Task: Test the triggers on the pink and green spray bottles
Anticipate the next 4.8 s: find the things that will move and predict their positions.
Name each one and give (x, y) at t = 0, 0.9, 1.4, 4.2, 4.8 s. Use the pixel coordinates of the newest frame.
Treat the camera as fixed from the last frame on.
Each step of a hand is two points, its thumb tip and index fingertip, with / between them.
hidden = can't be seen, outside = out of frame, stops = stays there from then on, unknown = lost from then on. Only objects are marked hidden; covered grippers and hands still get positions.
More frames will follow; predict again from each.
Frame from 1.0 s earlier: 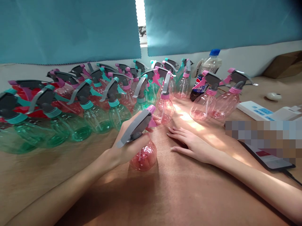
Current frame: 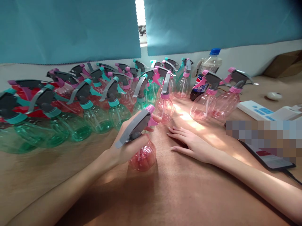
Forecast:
pink spray bottle: (142, 144) (143, 143) (143, 143) hidden (149, 144)

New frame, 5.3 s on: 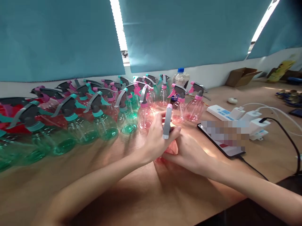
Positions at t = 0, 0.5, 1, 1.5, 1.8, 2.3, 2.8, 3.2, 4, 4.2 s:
pink spray bottle: (168, 135) (166, 114) (163, 111) (162, 110) (161, 109) (163, 107) stops
pink spray bottle: (179, 105) (179, 105) (179, 105) (179, 105) (179, 105) (179, 105) (177, 106) (185, 115) (156, 138) (143, 144)
left hand: (181, 127)/(172, 115) (157, 145)/(156, 131) (155, 145)/(158, 140) (158, 148)/(161, 140) (160, 148)/(161, 140) (173, 136)/(173, 132) (182, 129)/(182, 127) (179, 126)/(177, 128) (166, 132)/(161, 123) (150, 132)/(150, 128)
right hand: (160, 151)/(161, 134) (160, 120)/(163, 110) (158, 113)/(164, 101) (158, 112)/(164, 104) (159, 113)/(166, 99) (185, 106)/(188, 102) (174, 104)/(178, 100) (181, 113)/(186, 108) (147, 154)/(155, 130) (133, 167)/(140, 135)

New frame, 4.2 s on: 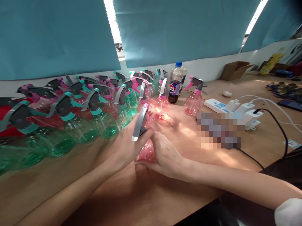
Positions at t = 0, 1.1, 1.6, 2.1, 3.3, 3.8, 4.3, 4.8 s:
pink spray bottle: (145, 139) (136, 136) stops
left hand: (152, 128)/(152, 124) (139, 128)/(141, 128) (139, 129)/(136, 131) (141, 128)/(141, 128) (140, 128)/(142, 124) (140, 129)/(142, 123) unknown
right hand: (137, 162)/(143, 131) (155, 153)/(149, 137) (155, 153)/(150, 138) (155, 153)/(150, 138) (156, 152)/(149, 138) stops

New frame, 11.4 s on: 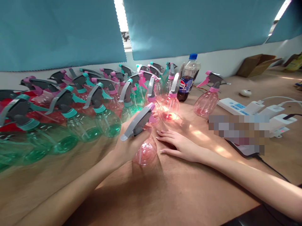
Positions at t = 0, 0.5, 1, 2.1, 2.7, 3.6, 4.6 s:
pink spray bottle: (144, 140) (144, 141) (144, 141) hidden (145, 141) (185, 136) (194, 101)
right hand: (162, 153)/(155, 139) (162, 153)/(156, 139) (162, 153)/(156, 139) (162, 154)/(156, 140) (163, 153)/(156, 140) (176, 156)/(179, 127) (190, 109)/(197, 99)

